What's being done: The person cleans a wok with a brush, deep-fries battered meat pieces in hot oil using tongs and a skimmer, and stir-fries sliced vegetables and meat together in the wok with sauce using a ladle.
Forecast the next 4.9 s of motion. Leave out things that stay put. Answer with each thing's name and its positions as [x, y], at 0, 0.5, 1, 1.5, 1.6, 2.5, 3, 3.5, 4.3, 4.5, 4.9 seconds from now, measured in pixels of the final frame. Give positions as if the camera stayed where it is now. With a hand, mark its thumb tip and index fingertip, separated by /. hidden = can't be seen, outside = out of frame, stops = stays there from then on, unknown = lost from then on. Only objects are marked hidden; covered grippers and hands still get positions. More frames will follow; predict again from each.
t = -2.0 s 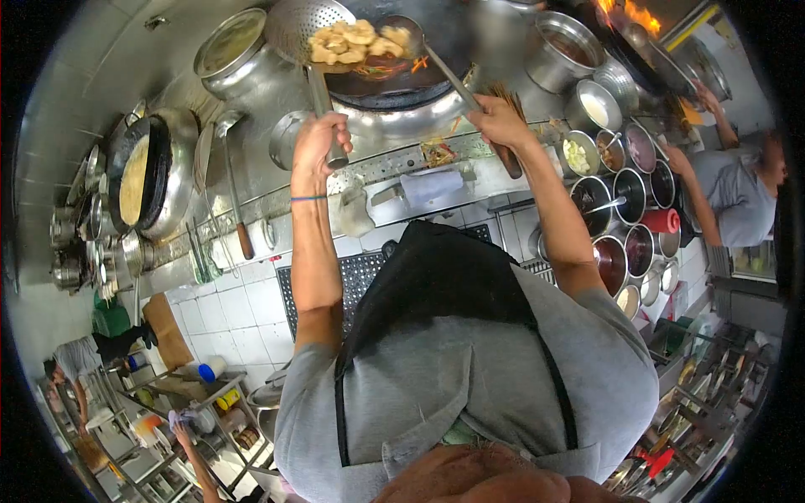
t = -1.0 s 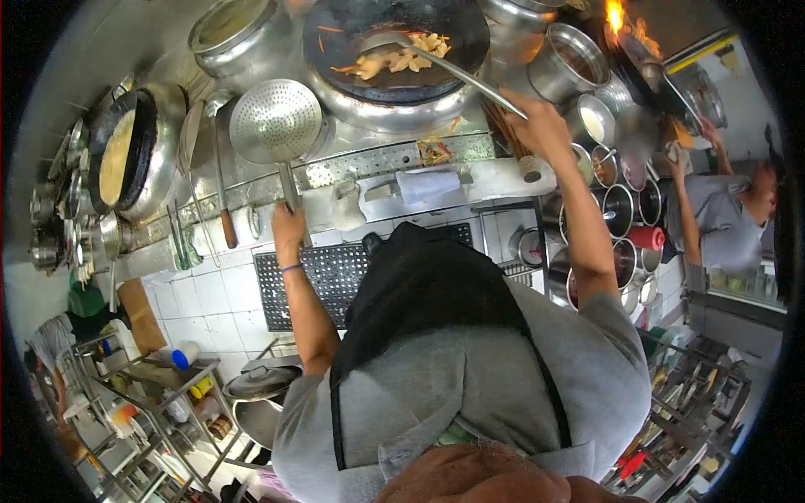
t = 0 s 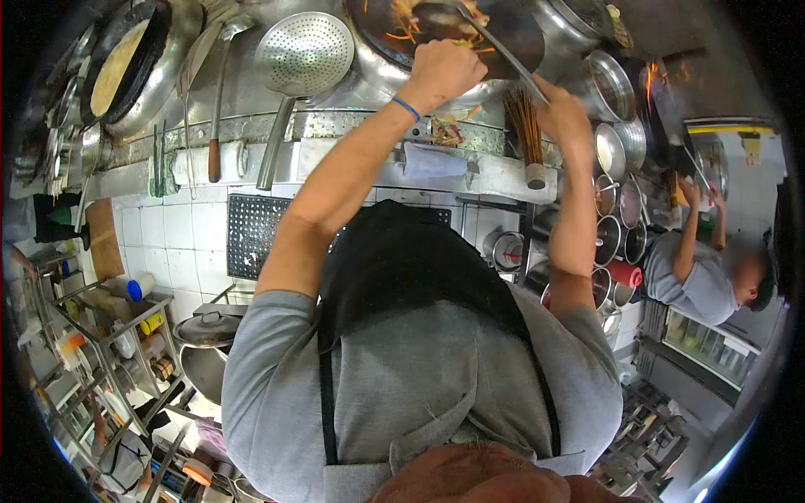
long steel ladle with wooden handle: [508, 59] [552, 111] [533, 87] [550, 106] [556, 115] [523, 66] [519, 87] [616, 121] [593, 101] [551, 73] [556, 102]
fried meat pieces with sliced vegetables: [430, 18] [443, 23] [438, 19] [449, 15] [450, 17] [445, 2] [442, 23] [450, 29] [449, 7] [448, 13] [431, 25]
left hand: [477, 69]/[462, 74] [467, 64]/[452, 69] [484, 67]/[468, 72] [472, 66]/[457, 71] [476, 85]/[461, 90] [481, 79]/[467, 83] [463, 62]/[454, 67] [472, 75]/[457, 82] [471, 77]/[458, 84] [477, 85]/[464, 91] [482, 88]/[461, 95]
right hand: [541, 106]/[539, 81] [599, 186]/[600, 156] [570, 127]/[566, 100] [592, 166]/[589, 135] [601, 181]/[596, 147] [557, 109]/[554, 86] [510, 138]/[527, 115] [600, 135]/[607, 131] [591, 127]/[596, 104] [550, 110]/[560, 85] [586, 139]/[588, 119]

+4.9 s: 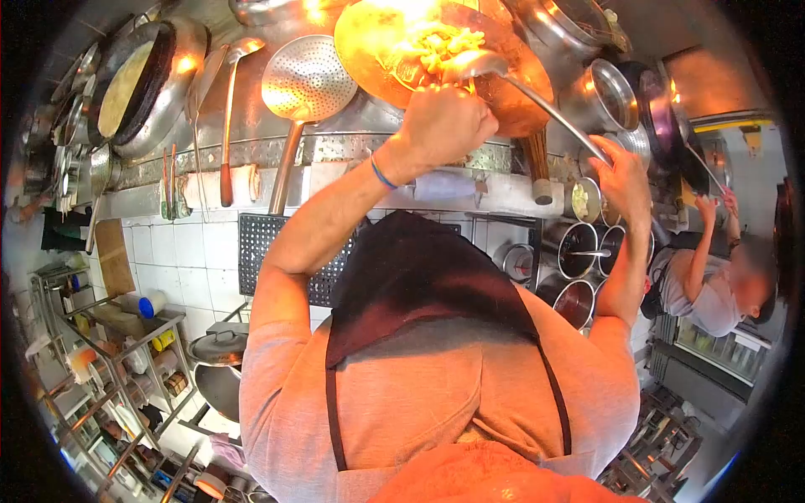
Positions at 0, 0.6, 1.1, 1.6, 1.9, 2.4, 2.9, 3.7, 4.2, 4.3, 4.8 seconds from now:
long steel ladle with wooden handle: [560, 121] [555, 89] [534, 98] [470, 55] [529, 91] [548, 134] [506, 107] [551, 120] [521, 80] [525, 88] [553, 84]
black wok: [443, 63] [448, 45] [452, 31] [452, 31] [452, 31] [452, 31] [449, 31] [451, 35] stops
white cloth: hidden hidden [366, 188] [363, 190] [343, 168] [429, 84] [432, 87] [429, 103] [441, 121] [436, 117] [449, 138]
fried meat pieces with sliced vegetables: [435, 50] [435, 7] [456, 33] [446, 36] [457, 45] [461, 38] [454, 31] [442, 12] outside outside outside
left hand: [488, 114]/[468, 121] [471, 103]/[458, 109] [370, 177]/[338, 148] [362, 188]/[350, 171] [334, 160]/[361, 143] [409, 59]/[425, 71] [434, 73]/[439, 80] [430, 89]/[435, 95] [432, 96]/[439, 105] [429, 92]/[435, 104] [439, 125]/[439, 126]
right hand: [591, 156]/[592, 136] [563, 130]/[569, 111] [524, 119]/[534, 107] [491, 85]/[479, 65] [547, 143]/[550, 124] [561, 179]/[568, 152] [523, 153]/[526, 124] [571, 167]/[572, 135] [532, 110]/[536, 91] [525, 114]/[529, 100] [541, 66]/[551, 82]

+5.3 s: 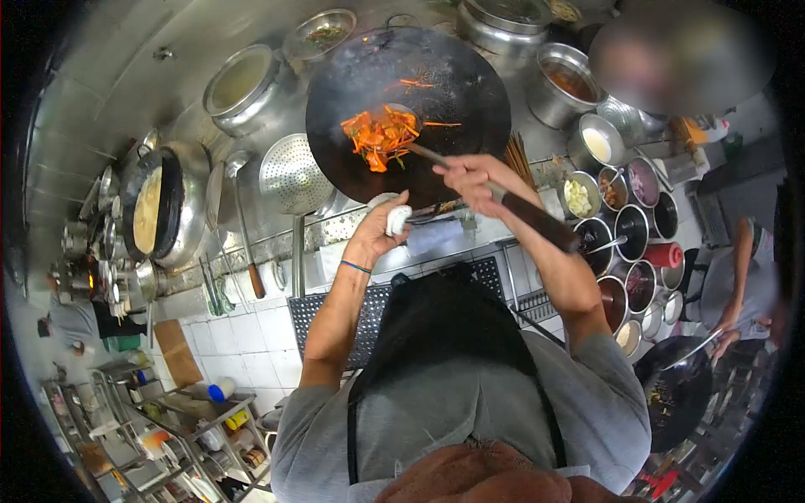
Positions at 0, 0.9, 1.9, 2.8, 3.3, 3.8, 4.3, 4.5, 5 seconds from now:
long steel ladle with wooden handle: [463, 172] [474, 336] outside outside outside outside outside outside [462, 468]
black wok: [407, 118] [474, 201] [506, 493] [517, 480] [514, 476] [509, 468] [510, 456] [511, 452] [497, 438]
white cloth: [395, 216] [373, 252] [457, 453] [463, 448] [457, 448] [450, 444] [450, 428] [452, 424] [445, 404]
fried meat pieces with sliced vegetables: [381, 135] [494, 215] outside outside stops
left hand: [402, 195]/[399, 204] [387, 247]/[384, 252] [460, 457]/[456, 457] [466, 451]/[459, 452] [461, 452]/[454, 451] [457, 446]/[450, 448] [458, 431]/[453, 432] [459, 428]/[455, 428] [454, 409]/[449, 410]
right hand: [449, 157]/[443, 170] [476, 320]/[471, 333] outside outside outside outside outside outside [456, 468]/[465, 467]

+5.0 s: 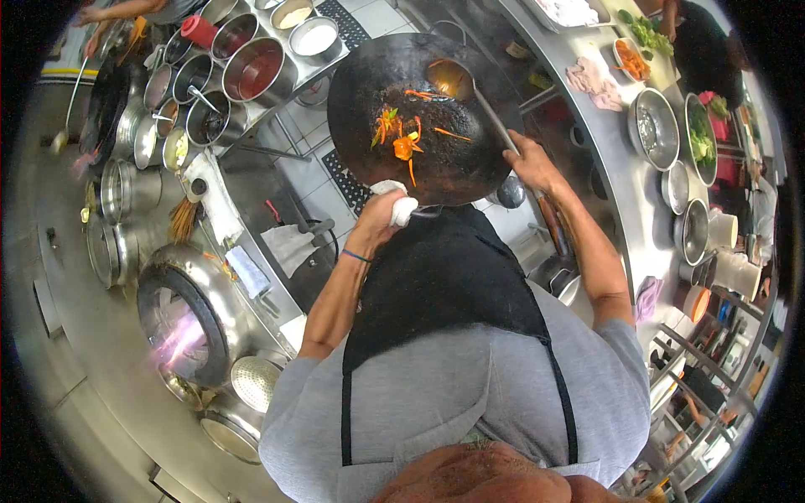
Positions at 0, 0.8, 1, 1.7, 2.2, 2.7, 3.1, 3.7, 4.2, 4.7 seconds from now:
long steel ladle with wooden handle: [506, 141] [507, 168] [495, 167] [485, 176] [482, 174] [504, 155] [657, 120] [653, 108] [658, 109] [670, 109]
black wok: [423, 119] [437, 139] [441, 135] [429, 130] [420, 109] [441, 141] [452, 137] [449, 131] [459, 121] [447, 113]
white cloth: [399, 205] [405, 215] [410, 207] [389, 196] [391, 174] [405, 192] [417, 199] [421, 195] [433, 196] [409, 207]
left hand: [404, 190]/[407, 197] [411, 201]/[415, 206] [416, 191]/[419, 198] [398, 182]/[398, 188] [397, 164]/[398, 166] [411, 182]/[412, 188] [424, 188]/[424, 193] [427, 186]/[427, 192] [435, 181]/[435, 185] [411, 195]/[415, 201]
right hand: [506, 150]/[506, 136] [500, 174]/[496, 168] [489, 173]/[486, 168] [498, 189]/[481, 182] [485, 186]/[487, 186] [522, 167]/[502, 159] [657, 128]/[653, 129] [653, 110]/[659, 100] [654, 123]/[664, 110] [664, 111]/[664, 102]

